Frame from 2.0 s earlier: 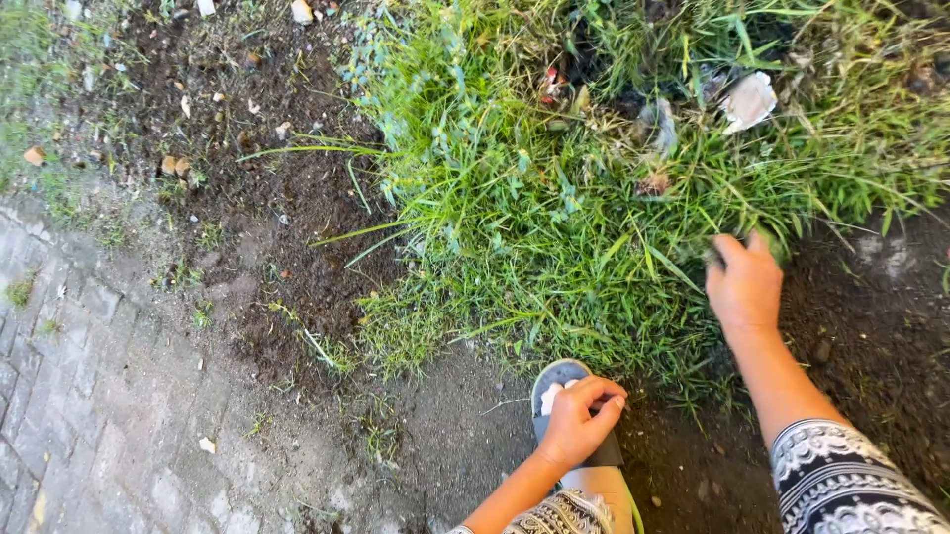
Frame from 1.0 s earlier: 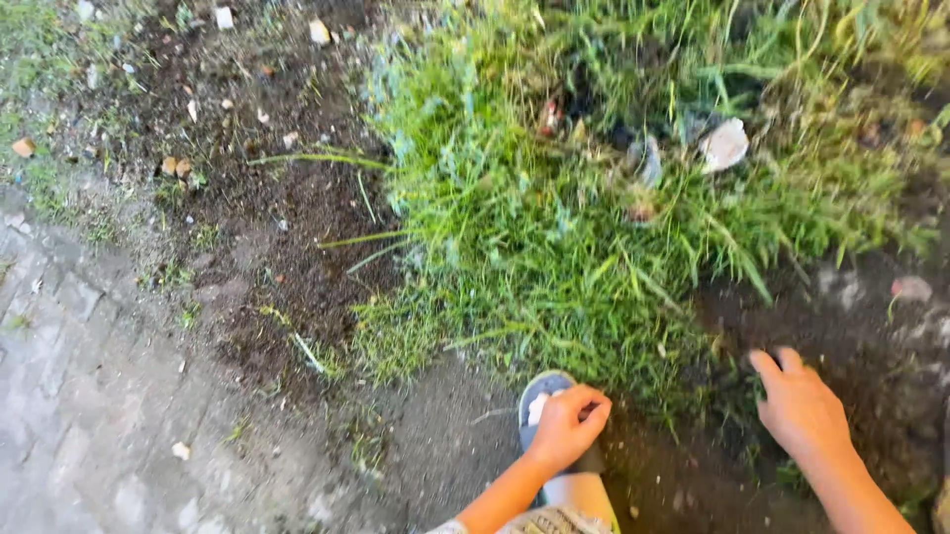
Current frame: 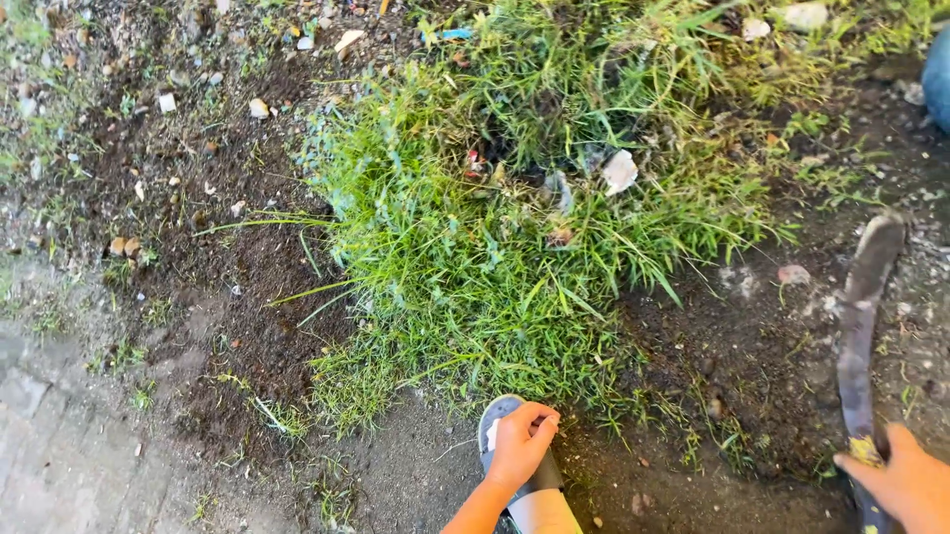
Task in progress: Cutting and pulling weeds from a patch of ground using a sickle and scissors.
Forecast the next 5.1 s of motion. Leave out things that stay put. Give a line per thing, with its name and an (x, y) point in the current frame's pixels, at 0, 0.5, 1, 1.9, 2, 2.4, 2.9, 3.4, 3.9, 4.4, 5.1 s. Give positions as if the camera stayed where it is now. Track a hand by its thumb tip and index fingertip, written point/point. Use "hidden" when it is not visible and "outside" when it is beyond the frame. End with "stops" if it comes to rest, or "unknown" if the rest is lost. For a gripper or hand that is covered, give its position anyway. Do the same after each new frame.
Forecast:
curved sickle with yellow-marked handle: (855, 378) (879, 365) (832, 355) (843, 332) (757, 307) (794, 296) (748, 288) (792, 296) (767, 289) (693, 301) (824, 330)
left hand: (553, 420)/(555, 417) (552, 423)/(554, 420) (553, 425)/(554, 423) (538, 364)/(528, 352) (560, 325)/(548, 309) (682, 287)/(685, 261) (681, 248)/(705, 207) (653, 239)/(655, 240) (644, 241)/(649, 236) (661, 230)/(657, 220) (658, 226)/(661, 227)
right hand: (837, 458)/(887, 453) (861, 402)/(850, 410) (789, 385)/(779, 395) (795, 356)/(785, 363) (757, 341)/(753, 351) (774, 341)/(765, 350) (742, 335)/(739, 330) (755, 326)/(749, 335) (761, 327)/(750, 331) (707, 339)/(702, 342) (763, 363)/(756, 371)

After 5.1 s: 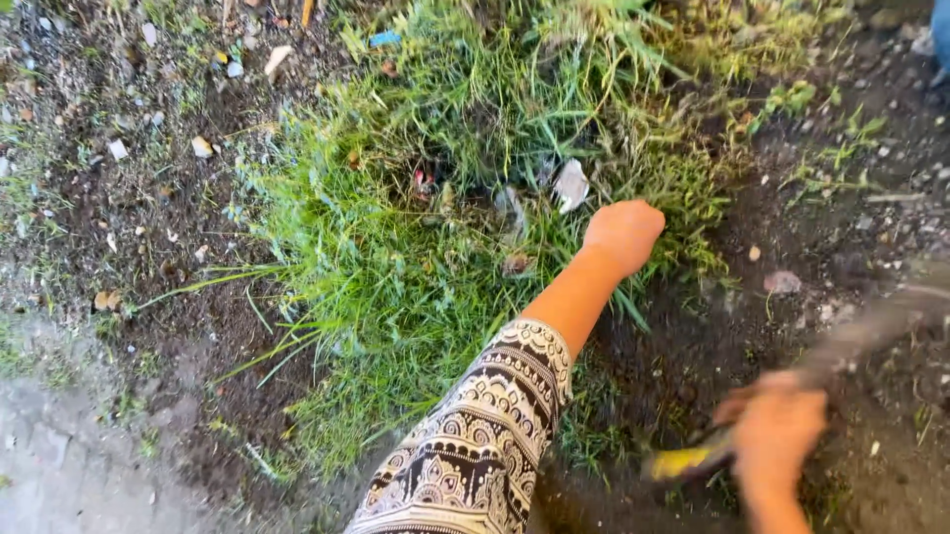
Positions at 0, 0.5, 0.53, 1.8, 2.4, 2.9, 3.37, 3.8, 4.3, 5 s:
curved sickle with yellow-marked handle: (824, 356) (711, 343) (662, 362) (776, 282) (800, 290) (773, 278) (657, 313) (704, 343) (657, 311) (807, 311)
left hand: (635, 239)/(639, 239) (626, 252)/(629, 242) (624, 256)/(627, 245) (616, 251)/(619, 242) (587, 219)/(578, 218) (569, 212)/(557, 215) (609, 210)/(598, 203) (654, 244)/(636, 182) (608, 235)/(614, 231) (598, 239)/(603, 233)
right hand: (757, 389)/(751, 395) (711, 392)/(702, 403) (684, 404)/(680, 411) (734, 339)/(728, 338) (744, 334)/(738, 347) (730, 342)/(724, 346) (669, 362)/(658, 348) (715, 392)/(732, 395) (654, 365)/(650, 367) (728, 338)/(723, 343)

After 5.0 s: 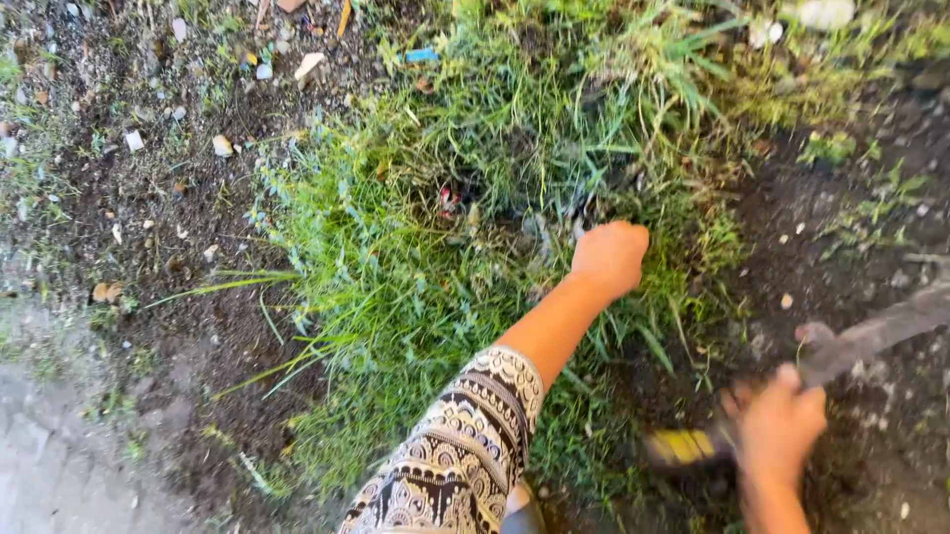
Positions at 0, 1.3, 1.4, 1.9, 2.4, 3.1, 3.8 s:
curved sickle with yellow-marked handle: (839, 352) (775, 329) (815, 312) (675, 355) (793, 337) (651, 384) (763, 327)
left hand: (626, 260)/(631, 254) (611, 244)/(613, 239) (612, 240)/(611, 235) (662, 290)/(658, 235) (633, 279)/(639, 273) (609, 287)/(617, 279) (556, 238)/(556, 226)
right hand: (753, 372)/(747, 376) (723, 386)/(722, 388) (738, 365)/(733, 370) (692, 371)/(692, 372) (735, 400)/(734, 405) (649, 428)/(653, 428) (717, 378)/(719, 386)

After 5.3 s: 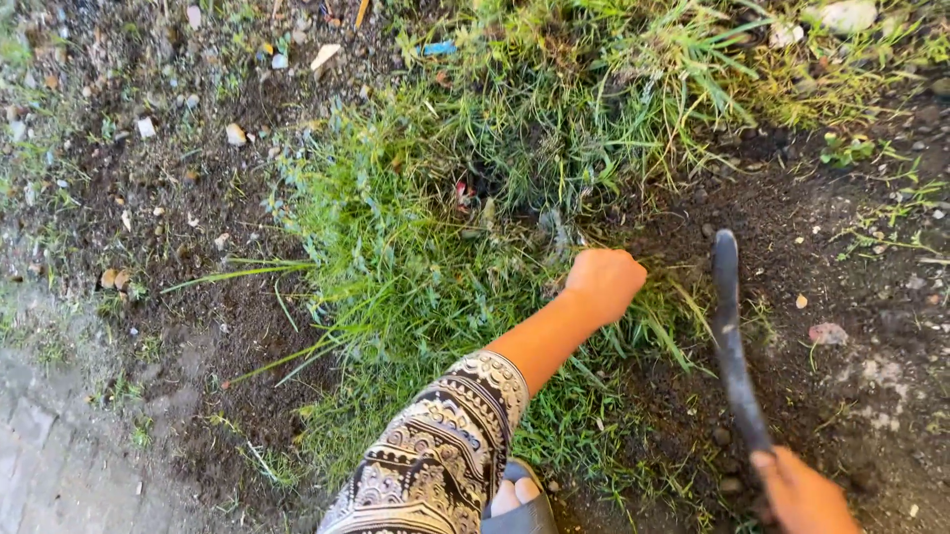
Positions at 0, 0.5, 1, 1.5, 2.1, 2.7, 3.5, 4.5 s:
curved sickle with yellow-marked handle: (735, 374) (734, 375) (772, 369) (770, 347) (815, 317) (698, 399) (732, 356) (645, 365)
left hand: (621, 297)/(623, 287) (605, 294)/(603, 290) (611, 294)/(601, 294) (601, 299)/(589, 298) (609, 284)/(603, 256) (593, 303)/(595, 303) (591, 309)/(587, 309) (591, 309)/(581, 313)
right hand: (761, 458)/(758, 463) (760, 459)/(754, 470) (770, 445)/(765, 454) (763, 421)/(764, 441) (766, 364)/(760, 377) (720, 464)/(726, 468) (721, 421)/(720, 424) (657, 417)/(663, 432)

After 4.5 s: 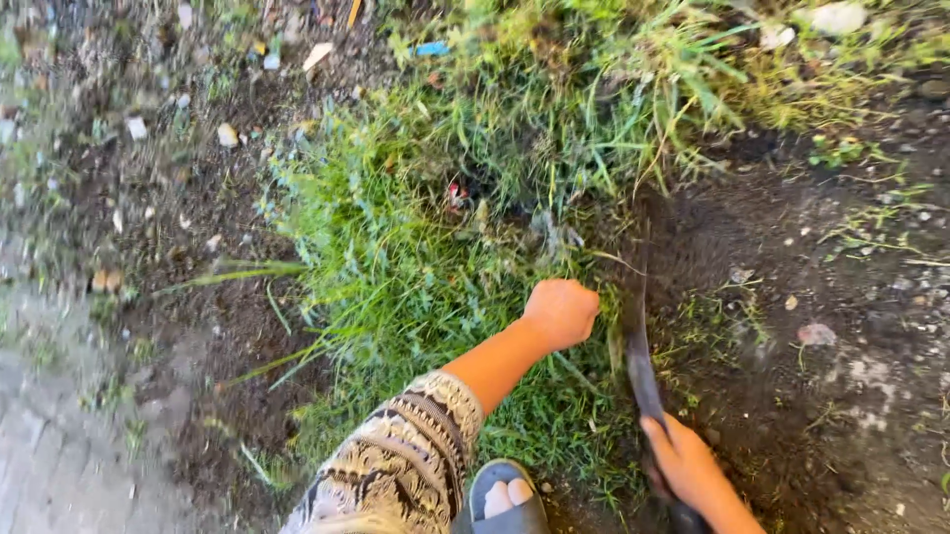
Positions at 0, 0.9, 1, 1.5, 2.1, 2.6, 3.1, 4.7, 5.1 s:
curved sickle with yellow-marked handle: (641, 371) (865, 363) (845, 365) (688, 402) (687, 398) (701, 320) stops
bunch of cut weeds: hidden hidden hidden hidden (632, 308) (632, 308) (593, 279) (693, 271) (662, 253)
left hand: (588, 314)/(578, 319) (612, 322)/(594, 298) (611, 328)/(592, 305) (587, 322)/(583, 317) (581, 328)/(579, 324) (546, 328)/(541, 301) (509, 344)/(506, 331) (501, 329)/(499, 319) (514, 319)/(512, 310)
right hand: (653, 422)/(659, 437) (826, 402)/(814, 415) (816, 411)/(806, 431) (735, 443)/(741, 450) (720, 464)/(725, 457) (604, 360)/(605, 287) (581, 277)/(596, 292) (681, 296)/(699, 286) (620, 254)/(652, 224)

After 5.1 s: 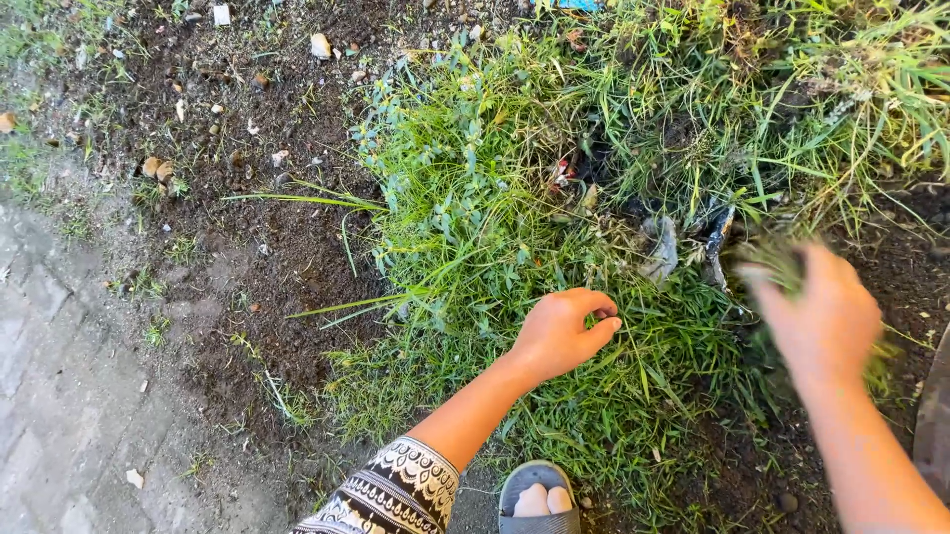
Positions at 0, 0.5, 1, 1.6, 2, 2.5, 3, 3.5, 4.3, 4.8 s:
bunch of cut weeds: (779, 282) (826, 264) (800, 41) hidden hidden hidden hidden hidden hidden hidden
handful of loose grass clippings: hidden hidden hidden hidden (740, 305) (759, 395) (731, 372) (809, 350) (742, 394) hidden
left hand: (617, 324)/(612, 313) (615, 324)/(610, 312) (617, 318)/(613, 306) (614, 321)/(609, 311) (615, 325)/(611, 314) (615, 323)/(610, 311) (617, 324)/(612, 312) (617, 323)/(615, 310) (619, 323)/(614, 294) (624, 324)/(600, 332)
right hand: (746, 276)/(795, 251) (841, 247)/(856, 229) (845, 160)/(842, 162) (753, 278)/(753, 257) (730, 288)/(744, 263) (765, 407)/(779, 397) (743, 378)/(748, 357) (813, 371)/(813, 354) (741, 395)/(757, 376) (863, 412)/(875, 366)

